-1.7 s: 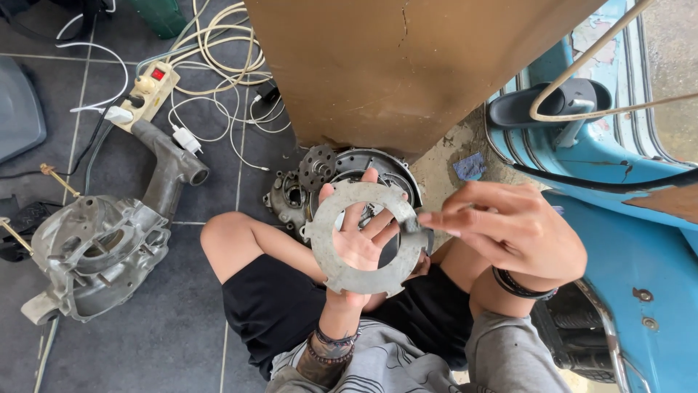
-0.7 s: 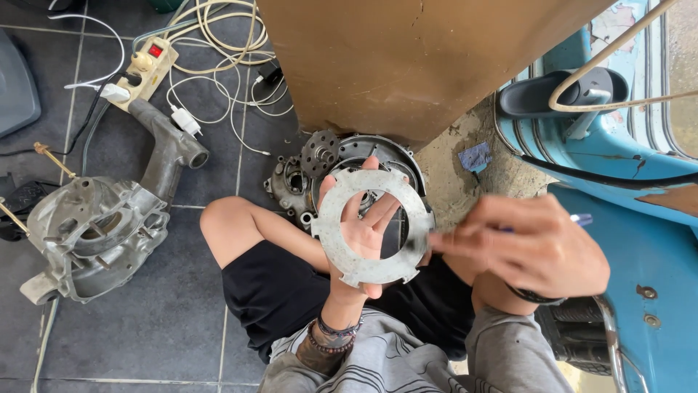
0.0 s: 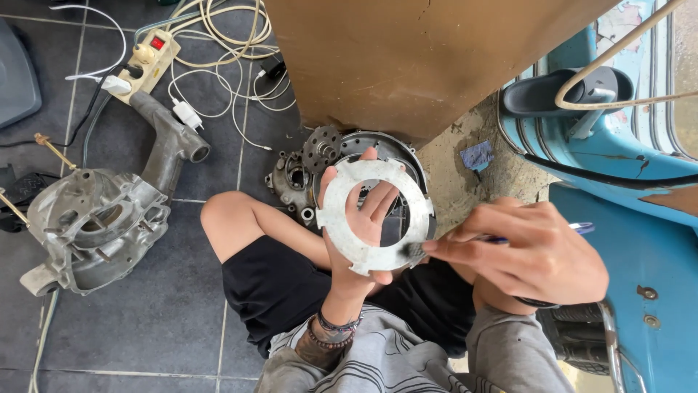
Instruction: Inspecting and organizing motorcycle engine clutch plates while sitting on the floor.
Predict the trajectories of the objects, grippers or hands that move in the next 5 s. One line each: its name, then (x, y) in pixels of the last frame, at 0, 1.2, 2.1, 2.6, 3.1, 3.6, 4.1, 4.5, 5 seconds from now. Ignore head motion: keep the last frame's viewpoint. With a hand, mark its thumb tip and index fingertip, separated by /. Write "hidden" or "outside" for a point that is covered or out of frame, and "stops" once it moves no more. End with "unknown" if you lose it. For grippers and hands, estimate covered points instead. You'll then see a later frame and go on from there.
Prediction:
silver notched clutch plate ring: (374, 215) (404, 246) (407, 258) (401, 249) (409, 234) (404, 231) (397, 232) stops
blue-handled toothbrush: (497, 239) (457, 247) (491, 206) (493, 192) (485, 194) (484, 199) (478, 205) (472, 199) (461, 219)
left hand: (390, 290)/(334, 172) (378, 284)/(427, 216) (366, 294)/(432, 210) (373, 301)/(399, 194) (387, 296)/(372, 178) (396, 289)/(374, 173) (395, 288)/(373, 172) (397, 293)/(372, 176) (396, 284)/(368, 171)
right hand: (457, 258)/(433, 247) (422, 266)/(402, 265) (459, 210)/(434, 209) (448, 202)/(434, 194) (442, 209)/(424, 181) (442, 221)/(422, 189) (435, 218)/(418, 193) (429, 193)/(421, 169) (427, 226)/(405, 215)

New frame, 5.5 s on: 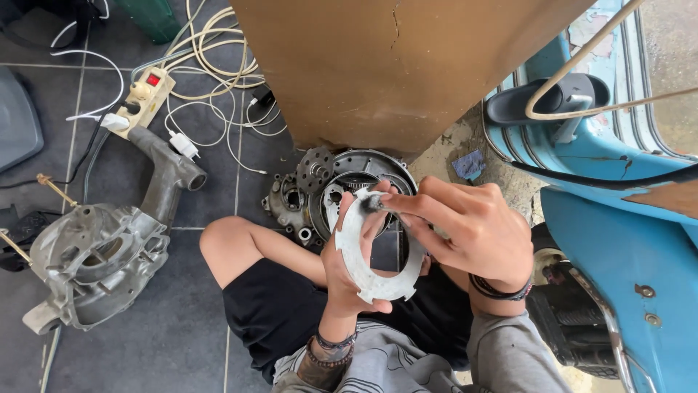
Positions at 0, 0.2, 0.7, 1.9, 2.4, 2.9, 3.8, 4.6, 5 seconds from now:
silver notched clutch plate ring: (382, 246) (389, 244) (393, 246) (384, 241) (380, 251) (392, 262) (391, 259) (391, 255) (395, 261)
blue-handled toothbrush: (438, 222) (434, 221) (435, 220) (426, 240) (445, 209) (442, 182) (413, 215) (415, 210) (422, 212)
left hand: (394, 311)/(354, 196) (412, 304)/(359, 200) (413, 304)/(363, 210) (386, 302)/(372, 191) (368, 309)/(372, 203) (379, 315)/(392, 202) (372, 311)/(386, 201) (368, 309)/(391, 201) (377, 315)/(396, 205)
right hand: (410, 215)/(394, 202) (413, 213)/(397, 200) (409, 212)/(393, 196) (388, 253)/(391, 259) (429, 215)/(411, 197) (420, 205)/(414, 202) (401, 252)/(382, 253) (408, 242)/(386, 246) (401, 254)/(389, 254)

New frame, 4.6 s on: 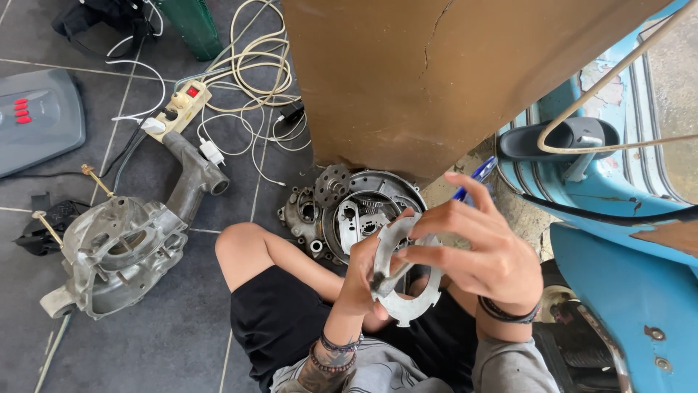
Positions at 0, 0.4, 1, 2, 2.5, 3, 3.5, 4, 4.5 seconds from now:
blue-handled toothbrush: (435, 225) (441, 227) (460, 200) (446, 209) (457, 206) (458, 203) (448, 217) (460, 196) (465, 191)
left hand: (382, 315)/(410, 219) (391, 322)/(414, 224) (387, 321)/(415, 225) (375, 308)/(409, 269) (378, 308)/(421, 256) (365, 296)/(421, 243) (368, 297)/(419, 258) (360, 308)/(420, 267) (366, 305)/(408, 277)
right hand: (426, 255)/(405, 256) (419, 264)/(408, 263) (440, 222)/(428, 225) (433, 229)/(411, 243) (439, 226)/(421, 234) (438, 227)/(414, 233) (433, 249)/(414, 249) (448, 219)/(429, 222) (452, 216)/(436, 210)

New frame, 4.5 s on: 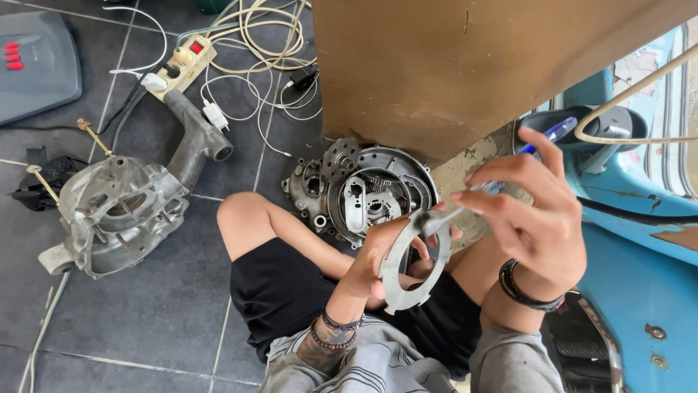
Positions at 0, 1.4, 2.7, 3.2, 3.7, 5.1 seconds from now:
silver notched clutch plate ring: (416, 261) (260, 274) (241, 246) (303, 247) (362, 233) (377, 233)
blue-handled toothbrush: (494, 180) (428, 289) hidden (432, 218) (473, 188) (488, 211)
left hand: (379, 291)/(419, 264) (262, 346)/(224, 219) (266, 300)/(208, 203) (297, 307)/(283, 178) (331, 290)/(353, 167) (343, 283)/(363, 170)
right hand: (476, 206)/(460, 198) (408, 303)/(409, 286) unknown

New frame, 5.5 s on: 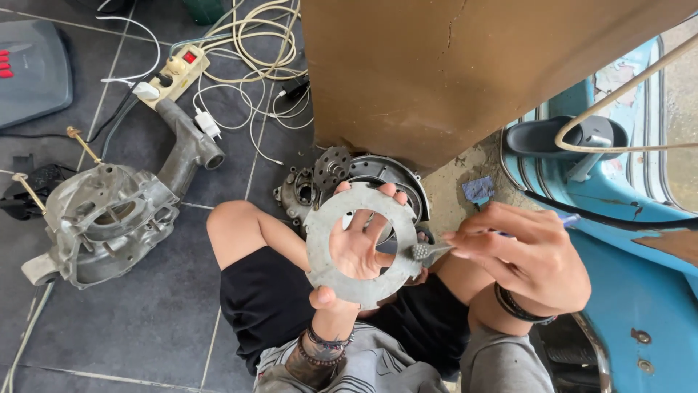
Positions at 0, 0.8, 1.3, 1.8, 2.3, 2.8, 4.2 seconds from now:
silver notched clutch plate ring: (362, 246) (372, 259) (381, 269) (378, 267) (379, 266) (379, 266) (393, 266)
blue-handled toothbrush: (496, 235) (497, 222) (490, 205) (509, 198) (509, 197) (492, 203) (463, 241)
left hand: (332, 293)/(345, 183) (351, 318)/(368, 201) (344, 323)/(374, 202) (344, 323)/(373, 200) (345, 325)/(374, 200) (344, 326)/(372, 202) (396, 332)/(384, 214)
right hand: (454, 251)/(455, 246) (460, 234)/(460, 231) (454, 233)/(452, 234) (463, 224)/(464, 227) (467, 222)/(470, 227) (459, 228)/(459, 232) (430, 243)/(428, 240)

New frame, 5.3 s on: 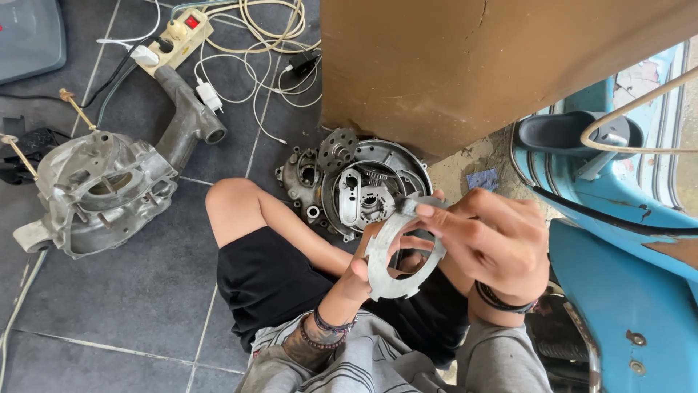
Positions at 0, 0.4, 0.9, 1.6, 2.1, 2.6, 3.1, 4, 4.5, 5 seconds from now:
silver notched clutch plate ring: (408, 248) (411, 238) (404, 233) (374, 217) (365, 211) (379, 215) (397, 232) (392, 233) (398, 242) (399, 243)
blue-handled toothbrush: (464, 231) (455, 241) (452, 239) (438, 251) (438, 246) (440, 240) (445, 248) (444, 231) (449, 233) (445, 254)
left hand: (354, 269)/(415, 209) (358, 251)/(417, 215) (357, 245)/(420, 216) (342, 234)/(379, 157) (330, 238)/(354, 147) (346, 249)/(375, 152) (363, 265)/(416, 171) (377, 289)/(397, 172) (374, 292)/(405, 176) (369, 303)/(408, 180)
right hand: (423, 222)/(421, 221) (407, 234)/(403, 231) (415, 239)/(404, 236) (405, 257)/(389, 251) (398, 257)/(388, 256) (401, 256)/(395, 254) (413, 259)/(402, 259) (414, 230)/(405, 214) (411, 225)/(409, 214) (398, 249)/(403, 251)

